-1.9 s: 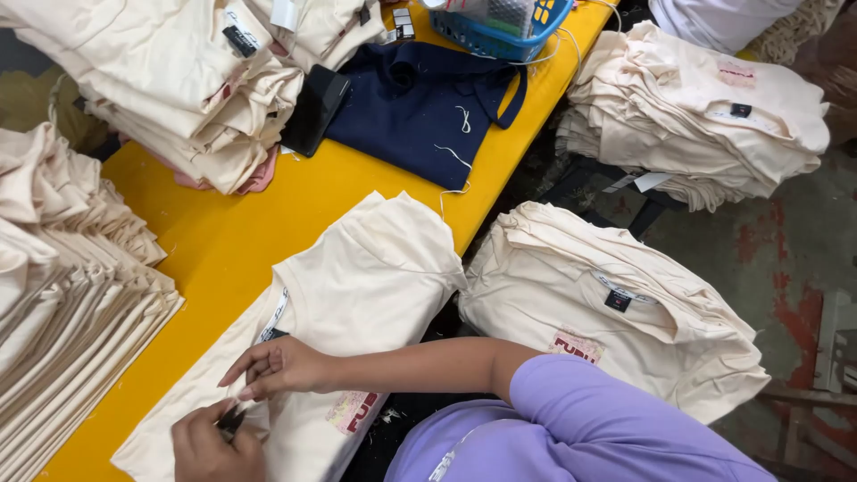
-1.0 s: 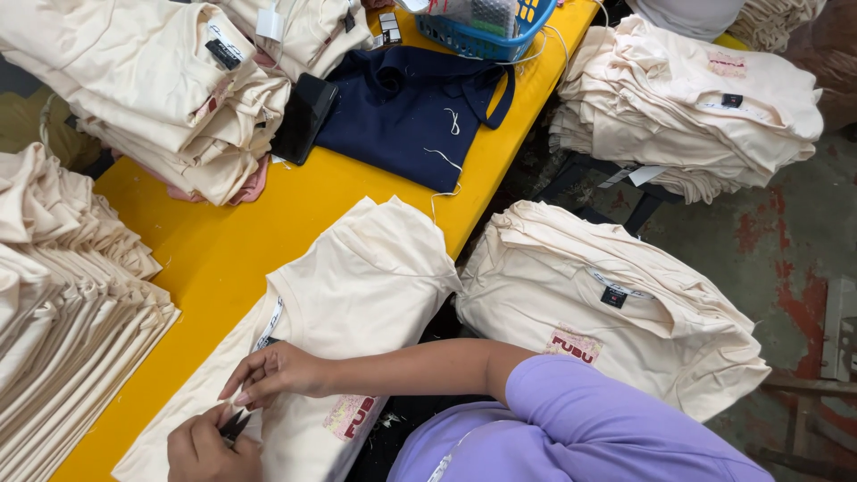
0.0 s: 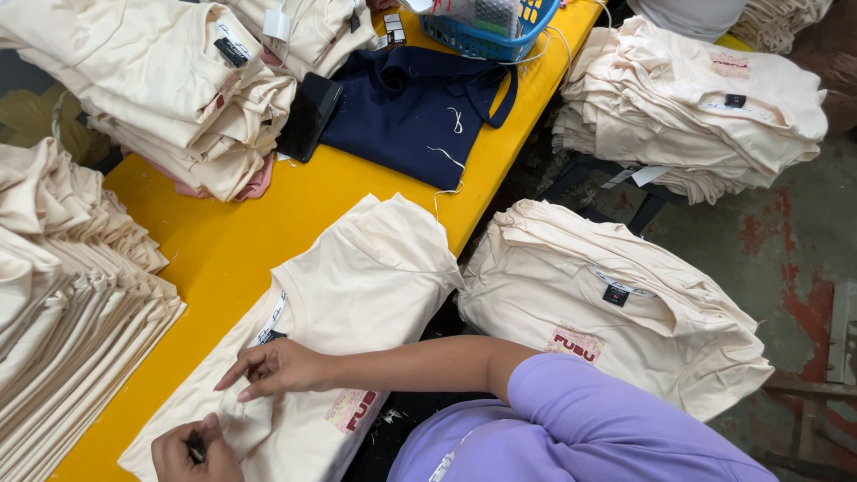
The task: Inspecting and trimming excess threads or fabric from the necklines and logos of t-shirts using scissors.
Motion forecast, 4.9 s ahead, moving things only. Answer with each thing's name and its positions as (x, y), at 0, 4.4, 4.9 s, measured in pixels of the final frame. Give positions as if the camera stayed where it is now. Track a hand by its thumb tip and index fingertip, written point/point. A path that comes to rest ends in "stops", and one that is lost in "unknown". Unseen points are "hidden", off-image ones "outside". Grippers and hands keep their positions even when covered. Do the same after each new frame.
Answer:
cream FUBU t-shirt: (321, 333) (285, 361) (264, 362)
right hand: (240, 402)/(220, 386) (202, 424)/(173, 394) (171, 423)/(147, 407)

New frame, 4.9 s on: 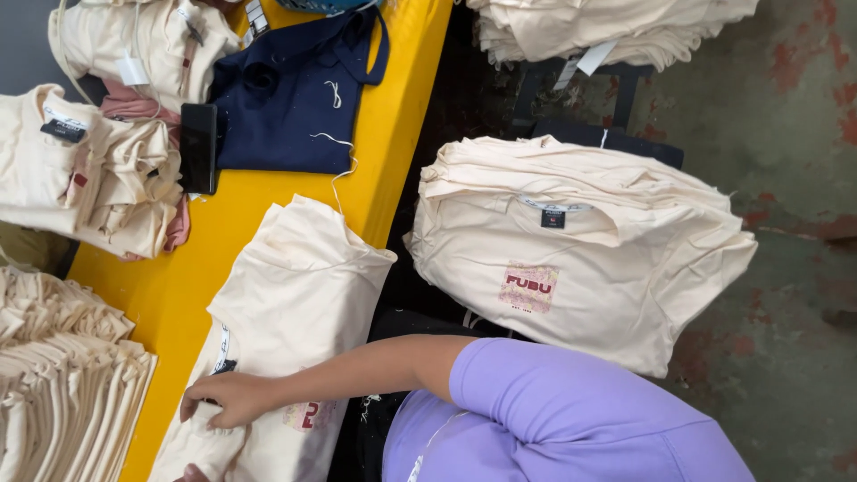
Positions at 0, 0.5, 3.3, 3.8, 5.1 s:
cream FUBU t-shirt: (272, 357) (257, 358) (266, 449) (283, 374) (275, 375)
small black thread snips: hidden outside outside (222, 460) (242, 440)
right hand: (206, 427)/(182, 420) (183, 431)/(157, 416) unknown

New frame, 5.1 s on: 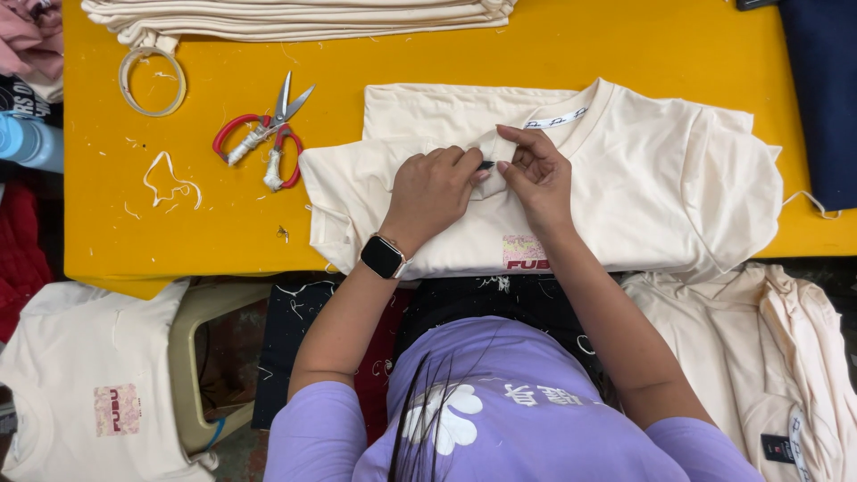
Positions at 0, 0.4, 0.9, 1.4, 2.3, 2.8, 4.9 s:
cream FUBU t-shirt: (578, 185) (579, 183) (591, 187) (564, 184) (552, 177) (550, 174) hidden
small black thread snips: (483, 166) (484, 165) (482, 167) (452, 154) (438, 153) (435, 152) hidden
left hand: (483, 170)/(474, 163) (484, 171)/(475, 164) (485, 175)/(478, 164) (458, 160)/(450, 157) (446, 158)/(437, 153) (445, 158)/(434, 153) unknown

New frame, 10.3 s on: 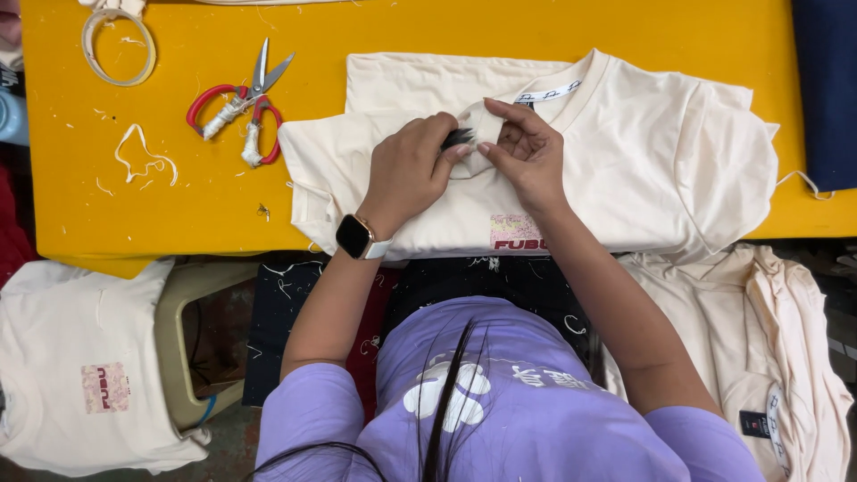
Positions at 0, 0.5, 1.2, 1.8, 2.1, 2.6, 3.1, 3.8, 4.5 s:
small black thread snips: (457, 137) (467, 139) (472, 145) (475, 166) (461, 146) (473, 153) (462, 159) (478, 146) (467, 133)
left hand: (467, 141)/(456, 131) (464, 146)/(461, 137) (471, 148)/(470, 140) (475, 164)/(468, 157) (466, 151)/(460, 132) (474, 159)/(471, 144) (470, 163)/(465, 157) (469, 153)/(474, 143) (468, 140)/(465, 125)
right hand: (478, 146)/(489, 102) (477, 143)/(488, 101) (490, 135)/(489, 109) (483, 131)/(490, 112) (482, 130)/(487, 109) (483, 133)/(486, 111) (475, 139)/(478, 117) (486, 148)/(493, 104) (484, 150)/(496, 102)

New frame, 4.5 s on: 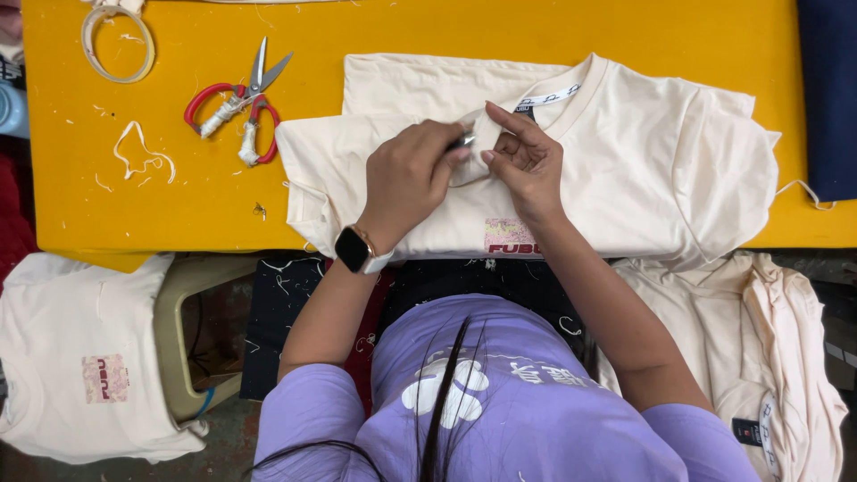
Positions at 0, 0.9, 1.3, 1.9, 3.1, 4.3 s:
cream FUBU t-shirt: (570, 167) (567, 165) (567, 166) (499, 184) (516, 188) (518, 186)
small black thread snips: (461, 141) (440, 135) (441, 122) (344, 102) (170, 196) (170, 196)
left hand: (463, 146)/(461, 130) (465, 153)/(466, 125) (442, 148)/(457, 120) (365, 109)/(349, 102) (289, 191)/(267, 167) (405, 155)/(419, 137)
right hand: (482, 154)/(494, 106) (478, 155)/(489, 102) (484, 147)/(492, 98) (503, 138)/(521, 87) (631, 263)/(642, 250) (677, 165)/(668, 154)

